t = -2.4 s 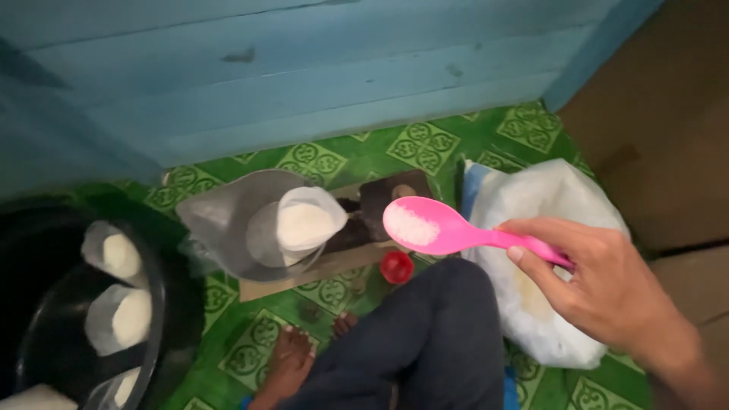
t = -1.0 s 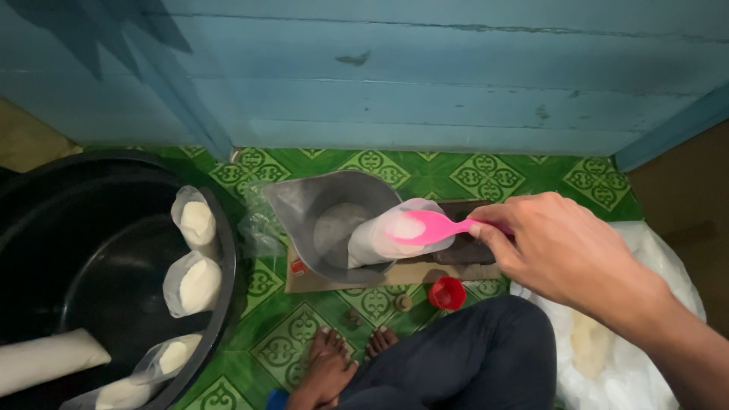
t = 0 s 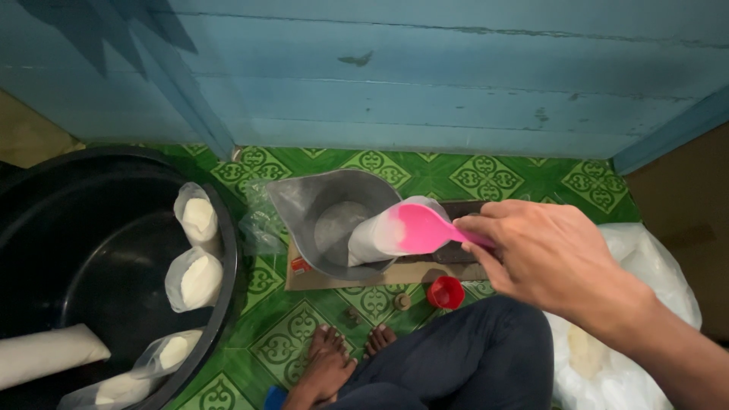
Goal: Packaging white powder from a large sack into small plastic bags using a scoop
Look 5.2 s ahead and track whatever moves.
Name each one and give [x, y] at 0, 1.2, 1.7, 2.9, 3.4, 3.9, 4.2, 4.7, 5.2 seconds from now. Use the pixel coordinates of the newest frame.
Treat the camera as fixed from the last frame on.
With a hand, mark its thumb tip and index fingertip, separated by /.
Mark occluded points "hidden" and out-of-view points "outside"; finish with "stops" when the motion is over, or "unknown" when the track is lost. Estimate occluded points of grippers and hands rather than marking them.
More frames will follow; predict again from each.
pink plastic spoon: [439, 231] [621, 266] [662, 343] [608, 332] [627, 343] [662, 321] [653, 293] [555, 256] [474, 232]
left hand: [356, 358]/[346, 364] [313, 325]/[311, 330] [308, 321]/[308, 335] unknown
right hand: [471, 246]/[457, 225] [664, 302]/[661, 281] [679, 377]/[674, 362] [611, 362]/[610, 344] [638, 384]/[637, 370] [681, 357]/[686, 339] [692, 333]/[693, 309] [607, 286]/[594, 260] [516, 241]/[500, 229]

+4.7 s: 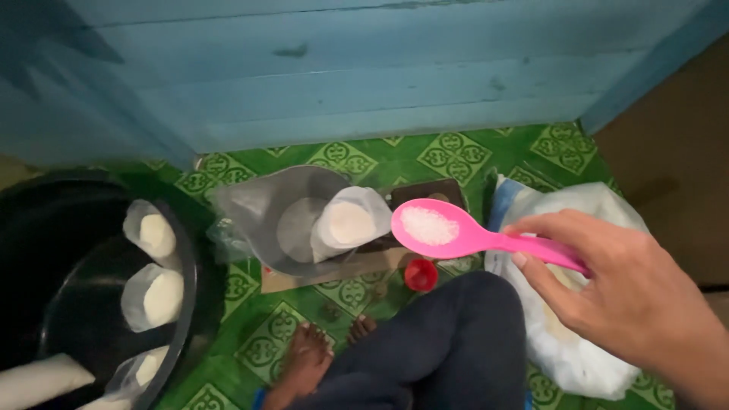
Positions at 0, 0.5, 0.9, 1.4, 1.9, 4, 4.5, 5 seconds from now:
pink plastic spoon: [473, 237] [394, 223] [373, 216] [374, 218] [380, 220] [609, 289] [574, 292] [559, 283]
left hand: [328, 346]/[319, 354] [335, 349]/[328, 356] [337, 349]/[325, 366] [336, 349]/[329, 360] [336, 349]/[329, 362] [299, 319]/[300, 330] [307, 324]/[301, 337] [323, 342]/[312, 341]
right hand: [521, 262]/[511, 237] [429, 228]/[421, 215] [406, 218]/[401, 209] [403, 220]/[403, 211] [412, 219]/[412, 213] [645, 334]/[632, 313] [582, 344]/[582, 311] [563, 316]/[556, 309]

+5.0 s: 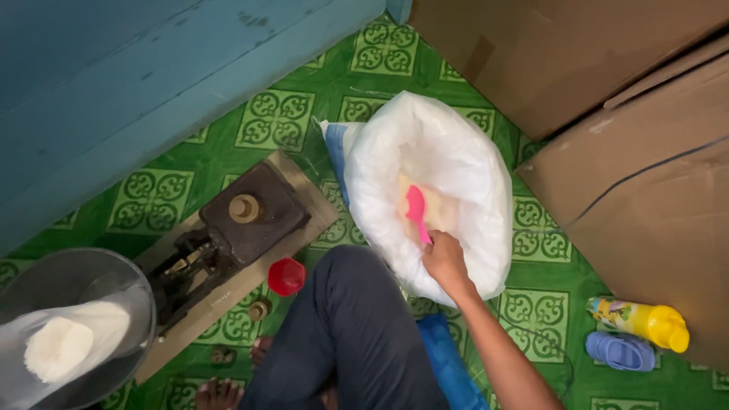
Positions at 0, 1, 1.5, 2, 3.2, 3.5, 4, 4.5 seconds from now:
pink plastic spoon: [418, 214] [444, 221] [462, 227] [492, 245] outside outside outside outside
left hand: [241, 384]/[229, 390] [225, 378]/[220, 389] outside unknown
right hand: [432, 246]/[426, 240] [464, 261]/[462, 244] [486, 266]/[488, 247] [537, 291]/[539, 267] outside outside outside outside

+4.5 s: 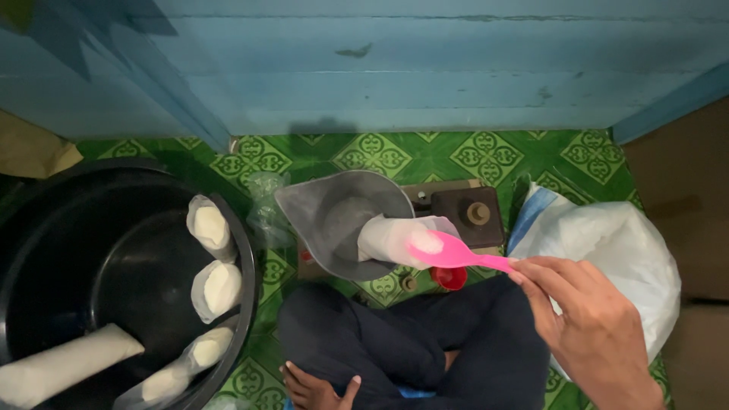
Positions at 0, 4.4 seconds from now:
pink plastic spoon: [460, 254] [684, 383]
right hand: [518, 276]/[514, 267] outside

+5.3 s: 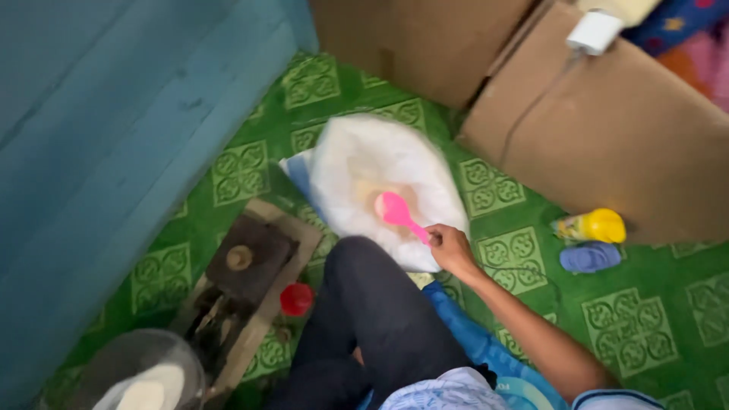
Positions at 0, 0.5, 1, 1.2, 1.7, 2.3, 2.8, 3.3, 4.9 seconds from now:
pink plastic spoon: [402, 216] [393, 202] [350, 226] [288, 273] outside outside outside outside [409, 209]
right hand: [431, 236]/[426, 231] [422, 225]/[414, 219] [389, 242]/[389, 228] [333, 283]/[329, 263] outside outside outside outside [436, 228]/[429, 216]

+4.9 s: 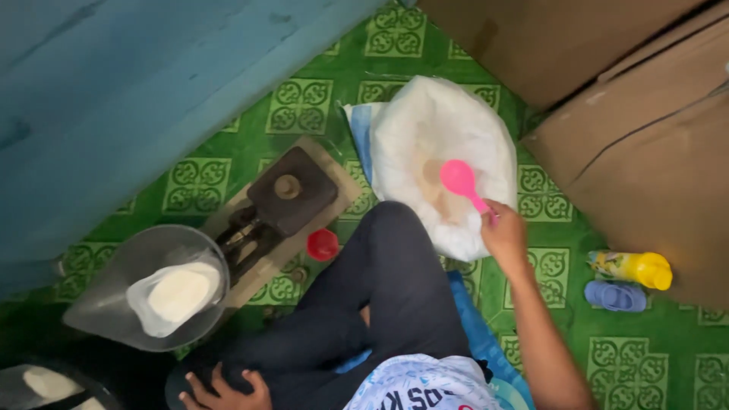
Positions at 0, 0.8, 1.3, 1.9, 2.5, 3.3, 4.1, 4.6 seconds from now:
pink plastic spoon: [467, 188] [443, 183] [468, 185] [446, 181] [248, 291] [159, 313] [128, 335] [128, 334]
right hand: [489, 215]/[484, 201] [459, 207]/[454, 197] [488, 222]/[484, 203] [481, 208]/[478, 189] [301, 305]/[284, 276] [190, 320]/[184, 297] [165, 339]/[154, 324] [168, 339]/[154, 323]

